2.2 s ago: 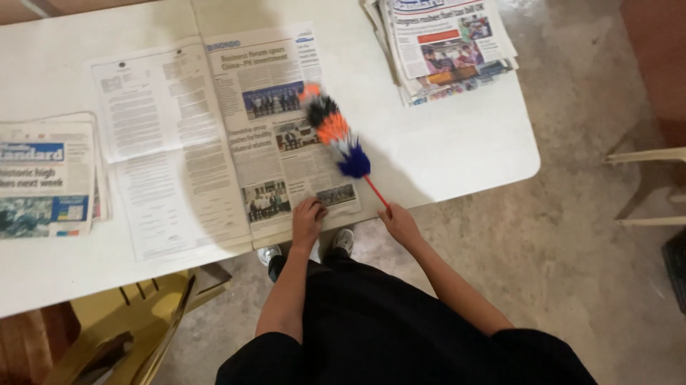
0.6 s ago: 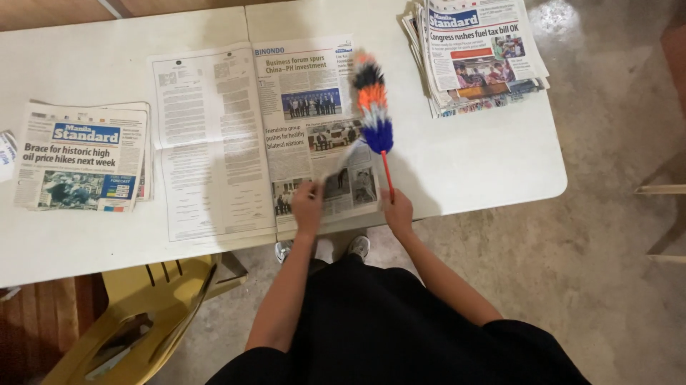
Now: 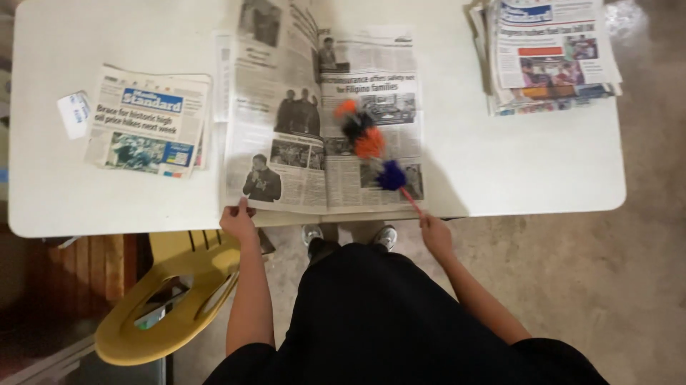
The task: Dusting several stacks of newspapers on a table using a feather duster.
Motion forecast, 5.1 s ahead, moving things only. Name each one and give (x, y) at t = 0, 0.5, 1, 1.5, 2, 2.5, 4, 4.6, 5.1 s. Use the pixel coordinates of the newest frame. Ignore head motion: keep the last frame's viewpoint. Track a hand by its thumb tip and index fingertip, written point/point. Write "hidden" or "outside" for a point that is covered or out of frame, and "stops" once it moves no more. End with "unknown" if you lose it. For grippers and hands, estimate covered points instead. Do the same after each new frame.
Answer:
multicolored feather duster: (376, 153) (296, 212) (310, 154) (325, 76) (313, 103) (328, 165) (435, 129) (444, 116) (431, 108)
Manila Standard newspaper with 'PBBM suspends PUV fare hikes' headline: (322, 118) (322, 129) (322, 129) (316, 130) (317, 135) (316, 132) (306, 131) (320, 140) (289, 144)
left hand: (241, 197)/(244, 206) (226, 220)/(233, 227) (224, 220)/(233, 225) (222, 218)/(234, 229) (219, 218)/(230, 228) (218, 217)/(228, 228) (401, 210)/(400, 206) (412, 213)/(410, 192) (270, 188)/(272, 192)
right hand: (423, 214)/(423, 222) (369, 230)/(372, 230) (354, 209)/(361, 215) (326, 143)/(335, 156) (355, 152)/(364, 160) (379, 204)/(385, 209) (436, 199)/(423, 206) (419, 194)/(423, 200) (436, 186)/(429, 198)

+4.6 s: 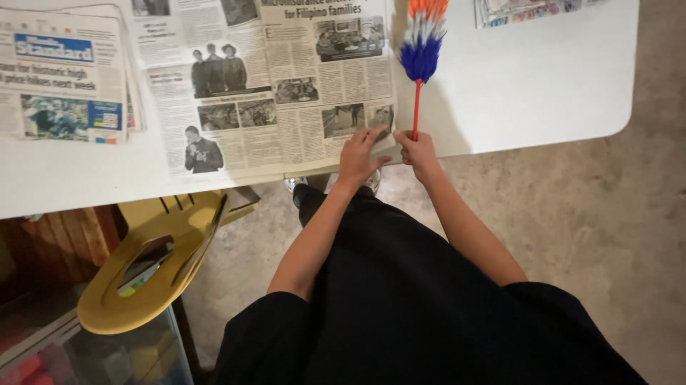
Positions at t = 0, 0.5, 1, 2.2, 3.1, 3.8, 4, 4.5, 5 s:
multicolored feather duster: (423, 32) (400, 23) (263, 66) (214, 40) (339, 36) (364, 23) stops
Manila Standard newspaper with 'PBBM suspends PUV fare hikes' headline: (268, 75) (243, 83) (236, 96) (240, 98) (229, 95) (278, 105) (284, 115) (307, 86) (418, 39)
left hand: (386, 156)/(382, 132) (223, 139)/(227, 143) (171, 177)/(167, 180) (172, 180)/(163, 183) (163, 179)/(150, 150) (173, 129)/(160, 105) (257, 171)/(248, 148) (265, 113)/(266, 109) (315, 55)/(314, 51)
right hand: (395, 133)/(401, 140) (414, 123)/(407, 137) (345, 133)/(349, 141) (297, 90)/(300, 90) (349, 137)/(353, 111) (326, 122)/(347, 110) (329, 142)/(353, 126) (301, 124)/(296, 114) (420, 124)/(421, 129)

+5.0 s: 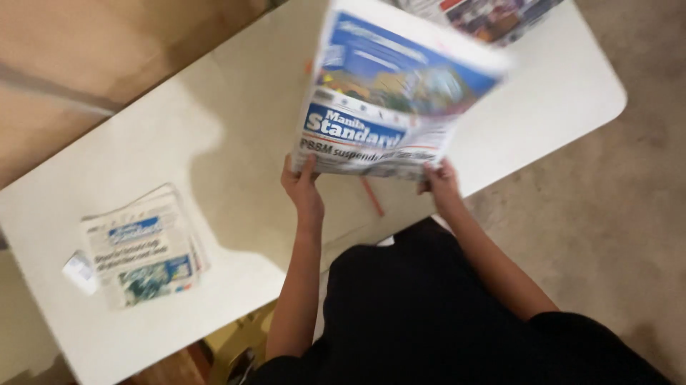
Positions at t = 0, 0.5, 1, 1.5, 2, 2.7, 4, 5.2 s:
multicolored feather duster: (367, 188) (367, 188) (367, 188) (367, 188) (367, 188) (367, 188) (367, 188) (367, 91)
Manila Standard newspaper with 'PBBM suspends PUV fare hikes' headline: (391, 94) outside outside stops
Manila Standard newspaper with 'Brace for historic high oil price hikes' headline: (139, 255) (139, 255) (139, 255) (139, 255) (150, 235) (264, 221) (277, 151) (303, 154)
left hand: (310, 156)/(308, 152) (393, 62)/(384, 52) (392, 150)/(392, 143) (265, 233)/(261, 228) (204, 267)/(192, 256) (303, 244)/(301, 233) (184, 184)/(184, 182) (268, 160)/(267, 157)
right hand: (424, 166)/(426, 168) outside (509, 87)/(516, 71) (386, 189)/(383, 187) (339, 219)/(337, 219) (321, 207)/(321, 201) (363, 147)/(360, 131) (403, 166)/(407, 168)

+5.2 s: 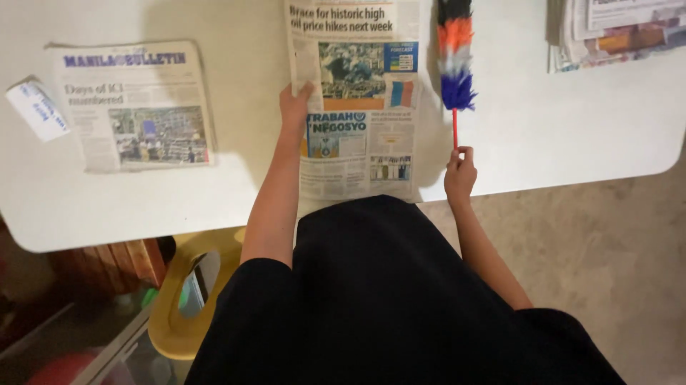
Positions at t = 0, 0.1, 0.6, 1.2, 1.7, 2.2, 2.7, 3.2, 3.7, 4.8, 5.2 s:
multicolored feather duster: (454, 56) (456, 46) (439, 26) (336, 130) (440, 106) (415, 25) (342, 88) (412, 120) (476, 93) (391, 107) (390, 91)
Manila Standard newspaper with 'Brace for historic high oil price hikes' headline: (354, 94) (364, 85) (381, 82) (387, 84) (383, 77) (387, 77) (394, 87) (377, 81) (375, 80) (317, 81) (323, 82)
left hand: (309, 83)/(305, 78) (315, 70)/(314, 64) (335, 156)/(328, 130) (331, 180)/(331, 167) (339, 171)/(327, 164) (339, 179)/(331, 173) (334, 183)/(329, 176) (381, 177)/(387, 171) (415, 170)/(413, 166) (212, 183)/(209, 170) (197, 190)/(203, 180)
right hand: (451, 151)/(452, 155) (456, 146)/(454, 147) (441, 121)/(439, 130) (423, 171)/(420, 167) (436, 197)/(435, 199) (415, 117)/(412, 138) (420, 134)/(425, 141) (467, 188)/(469, 190) (479, 180)/(474, 195) (451, 173)/(454, 177) (417, 179)/(418, 187)

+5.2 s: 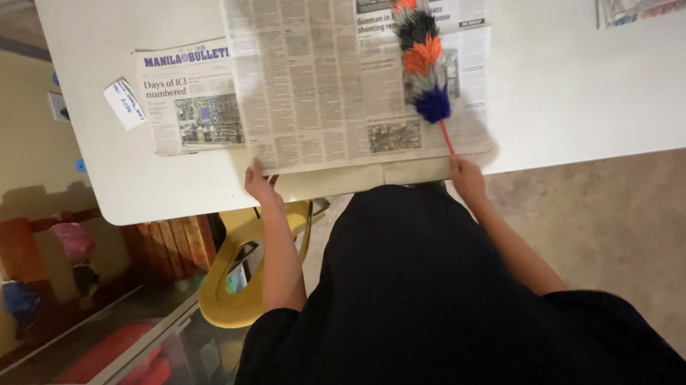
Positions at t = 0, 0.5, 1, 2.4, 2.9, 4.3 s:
multicolored feather duster: (424, 72) (368, 75) (274, 100) (459, 101) (464, 71) (536, 65)
Manila Standard newspaper with 'Brace for historic high oil price hikes' headline: (359, 66) (360, 71) (362, 63) (334, 74) (329, 75) (384, 54)
left hand: (245, 171)/(250, 163) (267, 170)/(268, 172) (272, 171)/(268, 170) (270, 179)/(258, 171) (344, 148)/(328, 129) (488, 145)/(491, 133)
right hand: (453, 157)/(455, 167) (409, 155)/(412, 161) (353, 117)/(365, 121) (481, 189)/(485, 196) (506, 160)/(506, 160) (546, 159)/(541, 170)

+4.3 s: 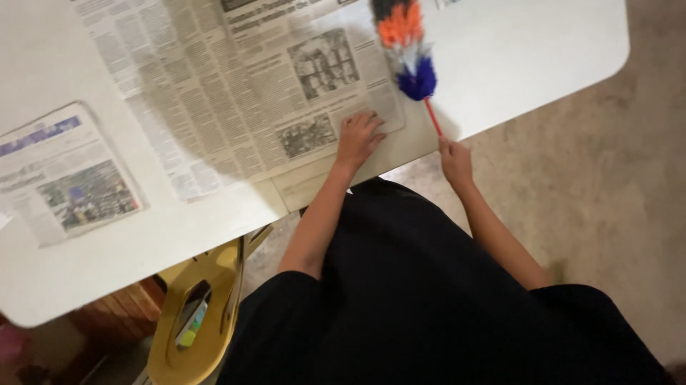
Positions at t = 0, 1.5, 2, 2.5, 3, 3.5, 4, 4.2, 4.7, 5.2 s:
multicolored feather duster: (407, 45) (404, 40) (427, 29) (379, 71) (343, 71) (248, 110) (177, 33) (159, 55) outside (393, 68)
Manila Standard newspaper with 'Brace for historic high oil price hikes' headline: (244, 70) (277, 68) (276, 72) (270, 65) (272, 63) (270, 63) (262, 54) (259, 48) (256, 60) (251, 64)
left hand: (383, 137)/(382, 124) (354, 114)/(338, 92) (311, 79)/(307, 76) (181, 177)/(176, 178) (196, 202)/(197, 201) (203, 198)/(205, 199) (202, 194)/(203, 196) (201, 191)/(203, 194) (200, 198)/(202, 200) (219, 183)/(200, 180)
right hand: (442, 137)/(442, 146) (427, 134)/(429, 151) (440, 141)/(436, 152) (429, 148)/(436, 161) (388, 167)/(390, 172) (322, 161)/(337, 165) (266, 93)/(280, 90) (252, 76)/(277, 77) (385, 93)/(394, 108) (403, 166)/(406, 173)

